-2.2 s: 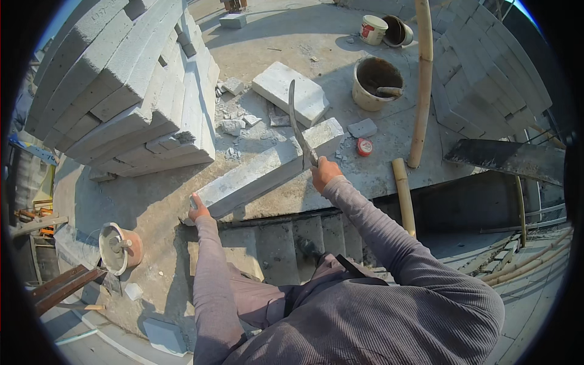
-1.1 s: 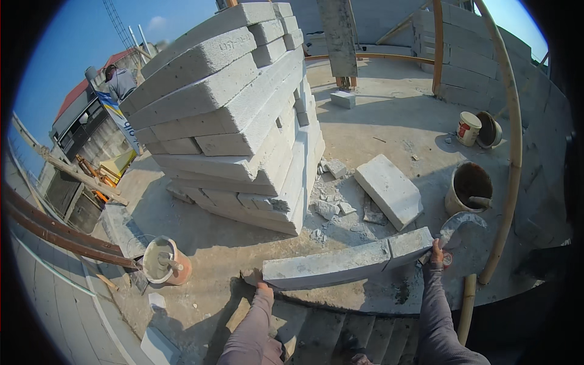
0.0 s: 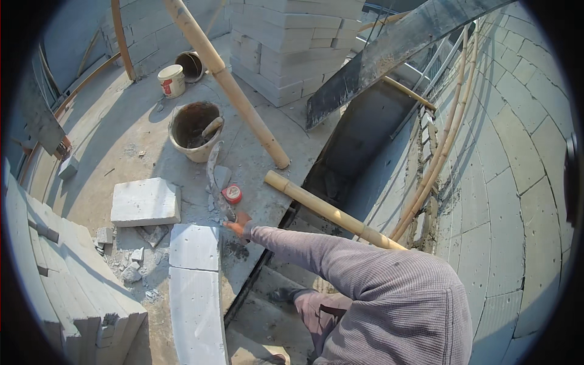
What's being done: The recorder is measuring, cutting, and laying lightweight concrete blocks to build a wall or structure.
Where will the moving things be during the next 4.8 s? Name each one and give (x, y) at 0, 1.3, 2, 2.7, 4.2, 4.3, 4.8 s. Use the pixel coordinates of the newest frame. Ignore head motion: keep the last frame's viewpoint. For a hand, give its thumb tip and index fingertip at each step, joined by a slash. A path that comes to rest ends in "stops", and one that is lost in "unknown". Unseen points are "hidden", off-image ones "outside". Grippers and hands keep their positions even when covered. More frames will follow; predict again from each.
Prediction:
long lightweight concrete block: (195, 306) (190, 306) (193, 306) (192, 305) (192, 313) (199, 317) (208, 315)
curved sickle: (213, 178) (159, 242) (163, 262) (168, 265) (196, 179) (191, 173) (167, 214)
left hand: (186, 351)/(197, 339) (174, 364)/outside (174, 357)/outside (174, 359)/outside outside outside (184, 360)/(196, 353)
right hand: (225, 221)/(235, 217) (203, 265)/(208, 254) (205, 273)/(207, 263) (206, 273)/(208, 263) (203, 207)/(205, 211) (203, 211)/(206, 212) (192, 238)/(200, 230)

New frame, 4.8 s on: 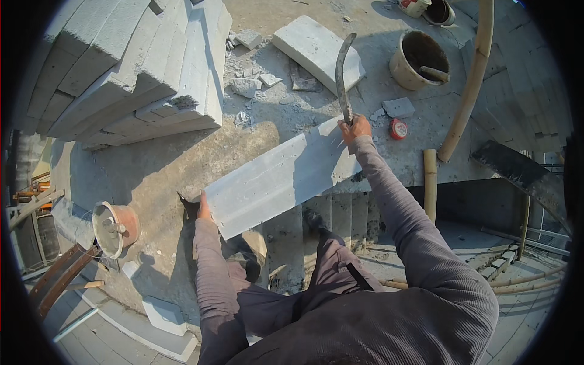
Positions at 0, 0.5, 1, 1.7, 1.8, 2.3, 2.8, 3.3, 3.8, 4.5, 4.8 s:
curved sickle: (341, 82) (306, 118) (319, 139) (335, 176) (329, 164) (335, 177) (328, 159) (317, 141) (314, 132) (343, 161) (334, 168)
left hand: (200, 190)/(214, 193) (225, 205)/(212, 222) (222, 202)/(220, 213) stops
right hand: (340, 121)/(351, 122) (322, 154)/(329, 150) (333, 171)/(340, 167) (354, 216)/(361, 210) (347, 201)/(354, 196) (352, 212)/(359, 207) (342, 181)/(350, 176) (332, 167)/(341, 162) (329, 160)/(338, 155) (349, 198)/(358, 195) (345, 202)/(353, 200)

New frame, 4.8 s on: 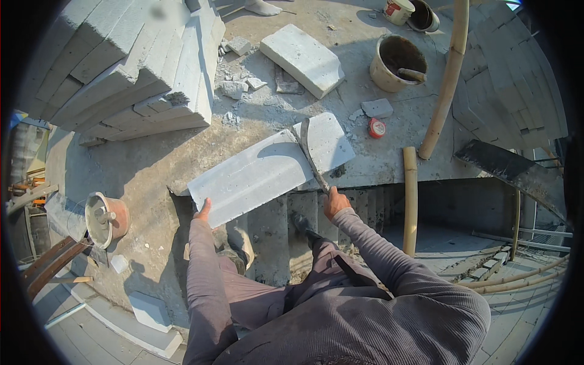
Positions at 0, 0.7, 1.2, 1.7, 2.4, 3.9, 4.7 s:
long lightweight concrete block: (255, 175) (249, 177) (257, 163) (249, 176) (253, 180) (238, 294) (248, 303)
curved sickle: (310, 160) (308, 133) (318, 175) (319, 176) (316, 109) (264, 222) (264, 222)
small square concrete block offcut: hidden (342, 122) (342, 122) (342, 122) (347, 106) hidden hidden
left hand: (208, 198)/(208, 208) (207, 199)/(207, 209) (214, 179)/(211, 190) (205, 198)/(206, 209) (208, 201)/(208, 209) (251, 338)/(249, 340) (255, 334)/(235, 342)
right hand: (325, 197)/(333, 195) (319, 170)/(325, 167) (321, 200)/(325, 195) (332, 212)/(337, 207) (336, 135)/(345, 137) (193, 224)/(203, 217) (218, 261)/(226, 250)

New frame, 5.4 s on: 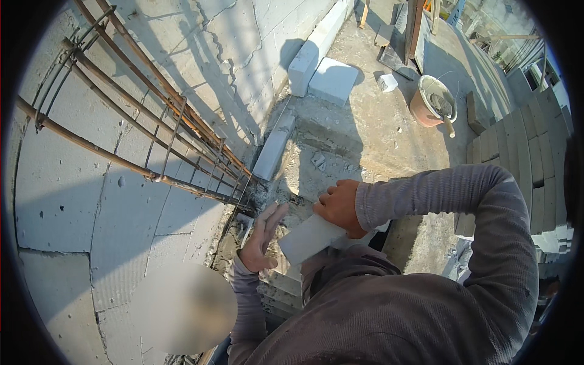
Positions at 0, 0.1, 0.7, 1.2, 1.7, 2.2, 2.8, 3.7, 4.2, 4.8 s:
long lightweight concrete block: (310, 239) (305, 237) (325, 145) (302, 145) (296, 127) (291, 133) (291, 135) (284, 129) (281, 127) (278, 126)
left hand: (276, 264)/(272, 206) (286, 263)/(257, 219) (308, 196)/(286, 176) (302, 182)/(279, 171) (296, 155)/(278, 137) (309, 177)/(295, 157) (260, 175)/(267, 166) (265, 181)/(264, 168) (262, 178)/(260, 166) (263, 177)/(265, 170)
right hand: (353, 229)/(328, 208) (352, 222)/(323, 202) (357, 129)/(341, 105) (303, 131)/(316, 141) (308, 110)/(310, 111) (305, 104)/(309, 108) (306, 94)/(313, 95) (303, 89)/(310, 88) (304, 88)/(309, 86) (310, 89)/(308, 96)

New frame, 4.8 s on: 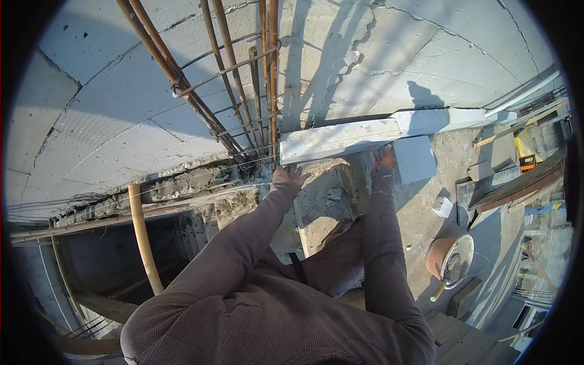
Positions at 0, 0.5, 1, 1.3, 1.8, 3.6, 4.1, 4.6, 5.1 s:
long lightweight concrete block: (338, 141) (334, 139) (335, 135) (335, 135) (335, 135) (336, 125) (341, 127) (342, 131) (334, 138)
left hand: (283, 162)/(291, 158) (258, 214)/(257, 214) (251, 212)/(251, 209) (257, 215)/(258, 208) (249, 213)/(251, 208) (343, 110)/(335, 108) (347, 116)/(338, 112) (351, 118)/(342, 115) (349, 114)/(336, 111)
right hand: (391, 145)/(384, 147) (347, 148)/(353, 144) (322, 152)/(335, 143) unknown

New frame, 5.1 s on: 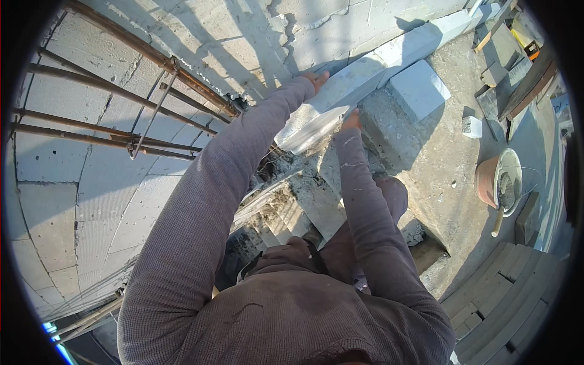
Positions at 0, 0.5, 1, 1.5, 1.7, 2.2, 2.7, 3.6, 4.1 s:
long lightweight concrete block: (328, 105) (347, 90) (366, 109) (358, 117) (357, 122) (427, 183) (430, 209) (384, 201) (342, 206)
left hand: (329, 75)/(317, 78) (336, 114)/(328, 73) (331, 126)/(333, 90) (337, 128)/(333, 101) (333, 105)/(328, 98) (339, 116)/(342, 83) (375, 188)/(364, 171) (345, 223)/(347, 194) (318, 224)/(320, 201)
right hand: (355, 104)/(347, 108) (384, 134)/(384, 136) (377, 110)/(395, 110) (370, 131)/(354, 101) (379, 139)/(363, 108) (440, 218)/(455, 193) (439, 247)/(456, 224) (421, 191)/(432, 176) (500, 215)/(504, 220)

